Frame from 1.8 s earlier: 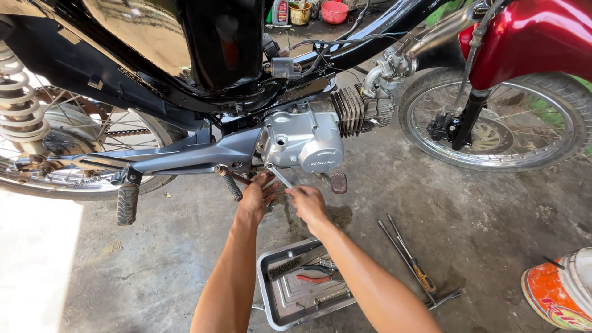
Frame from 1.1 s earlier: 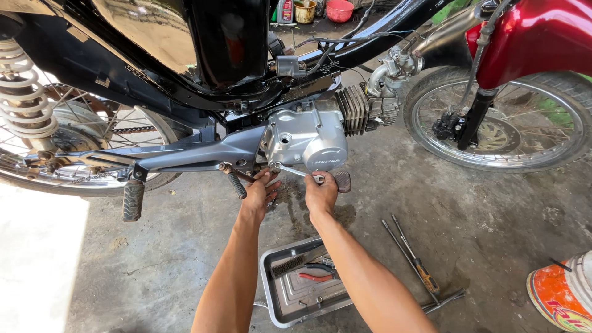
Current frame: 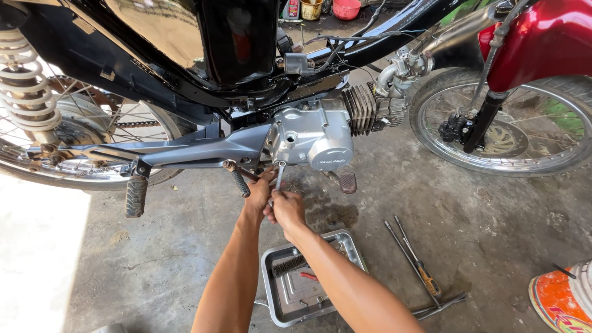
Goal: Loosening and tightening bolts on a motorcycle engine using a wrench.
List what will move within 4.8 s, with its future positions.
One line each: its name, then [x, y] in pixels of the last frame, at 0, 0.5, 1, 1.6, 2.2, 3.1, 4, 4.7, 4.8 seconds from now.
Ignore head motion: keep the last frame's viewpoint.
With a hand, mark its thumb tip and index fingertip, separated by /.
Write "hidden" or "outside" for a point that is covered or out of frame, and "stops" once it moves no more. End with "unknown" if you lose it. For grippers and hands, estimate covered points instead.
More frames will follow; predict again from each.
silver ring wrench: [278, 182] [279, 183] [279, 182] [279, 179] [300, 174] [277, 182] [290, 178] [303, 172] [304, 172]
right hand: [275, 192]/[268, 203] [273, 191]/[270, 200] [275, 190]/[271, 200] [278, 195]/[273, 200] [311, 179]/[312, 180] [271, 195]/[266, 205] [294, 198]/[289, 198] [311, 178]/[318, 176] [312, 176]/[319, 175]

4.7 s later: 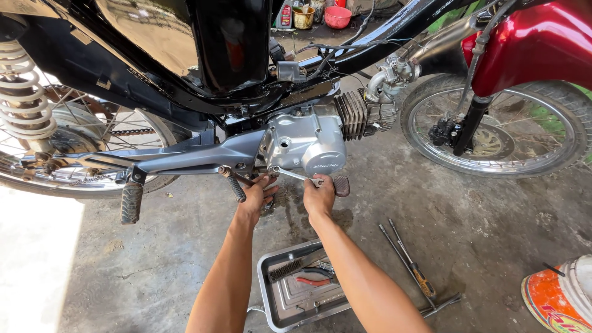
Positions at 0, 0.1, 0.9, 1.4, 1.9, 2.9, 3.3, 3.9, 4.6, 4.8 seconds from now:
silver ring wrench: [296, 176] [297, 176] [297, 174] [273, 188] [271, 186] [293, 179] [289, 183] [269, 184] [292, 178] [292, 178]
left hand: [267, 178]/[267, 173] [267, 178]/[267, 173] [268, 178]/[268, 173] [270, 176]/[269, 171] [271, 177]/[271, 170] [267, 177]/[267, 171] [268, 177]/[267, 172] [272, 176]/[272, 168] [277, 167]/[270, 172] [278, 167]/[268, 173]
right hand: [304, 182]/[311, 180] [305, 180]/[313, 178] [307, 178]/[317, 177] [271, 203]/[268, 206] [265, 198]/[266, 197] [301, 184]/[303, 183] [294, 193]/[290, 196] [267, 197]/[260, 205] [300, 184]/[294, 185] [300, 184]/[301, 184]

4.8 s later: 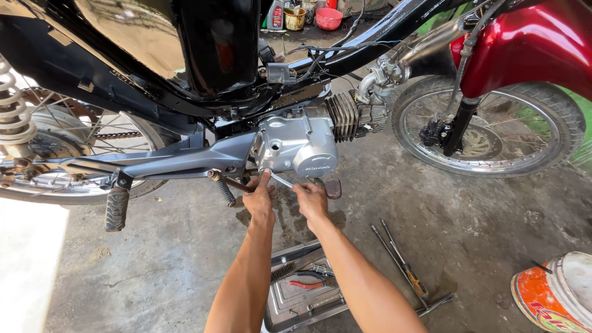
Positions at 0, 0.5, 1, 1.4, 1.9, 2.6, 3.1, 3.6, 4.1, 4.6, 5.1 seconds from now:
silver ring wrench: [284, 182] [280, 189] [273, 190] [278, 189] [290, 178] [272, 191] [274, 187] [290, 180] [287, 184] [272, 192] [284, 186]
right hand: [293, 188]/[293, 188] [288, 203]/[282, 206] [274, 203]/[271, 214] [282, 201]/[280, 208] [304, 177]/[307, 180] [271, 206]/[267, 217] [280, 198]/[276, 210] [304, 178]/[301, 188] [302, 188]/[302, 188] [272, 205]/[275, 207] [298, 194]/[300, 194]

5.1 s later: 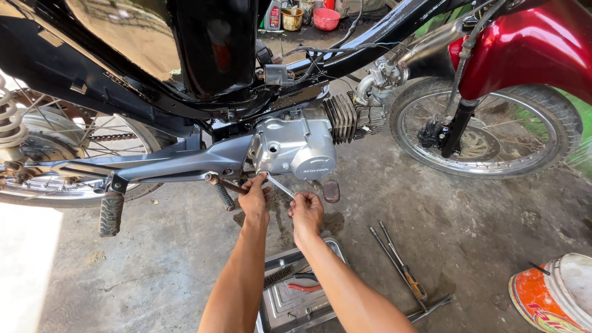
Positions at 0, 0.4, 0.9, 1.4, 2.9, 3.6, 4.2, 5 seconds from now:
silver ring wrench: [282, 187] [279, 189] [267, 196] [274, 191] [287, 184] [267, 195] [287, 180] [269, 194]
right hand: [296, 195]/[298, 195] [289, 196]/[293, 200] [262, 210]/[269, 210] [283, 204]/[287, 202] [303, 187]/[299, 192] [265, 207]/[259, 215] [302, 180]/[302, 189] [265, 209]/[261, 223]

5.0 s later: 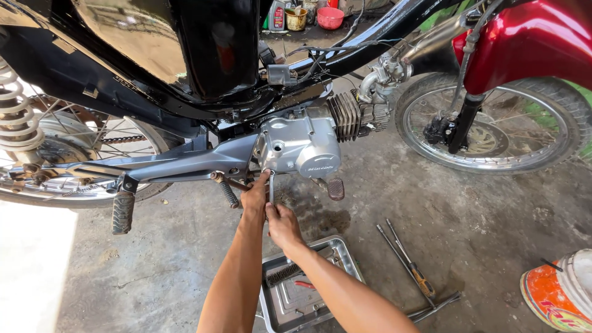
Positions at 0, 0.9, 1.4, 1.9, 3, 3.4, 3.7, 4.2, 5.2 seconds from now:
silver ring wrench: [272, 192] [290, 178] [290, 181] [270, 193] [293, 176] [292, 177] [292, 175] [290, 181] [289, 182]
right hand: [268, 207]/[265, 221] [302, 181]/[305, 189] [305, 185]/[304, 190] [263, 209]/[263, 224] [308, 174]/[312, 180] [308, 174]/[312, 182] [309, 172]/[312, 178] [304, 187]/[303, 193] [300, 185]/[303, 199]

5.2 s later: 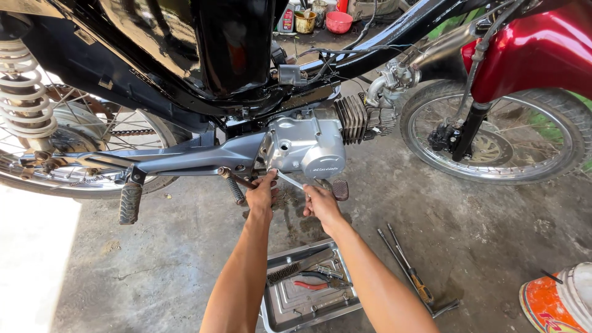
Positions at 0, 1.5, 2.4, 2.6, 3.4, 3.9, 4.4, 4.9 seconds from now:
left hand: [277, 172]/[272, 180] [276, 171]/[272, 178] [275, 171]/[272, 178] [275, 170]/[271, 178] [275, 172]/[272, 178] [275, 172]/[272, 177] [275, 172]/[271, 178] [260, 177]/[257, 171]
right hand: [304, 185]/[306, 200] [284, 203]/[285, 213] [305, 191]/[301, 195] [301, 187]/[301, 189] [311, 178]/[314, 179] [315, 180]/[312, 189] [291, 194]/[298, 203] [296, 184]/[296, 195]

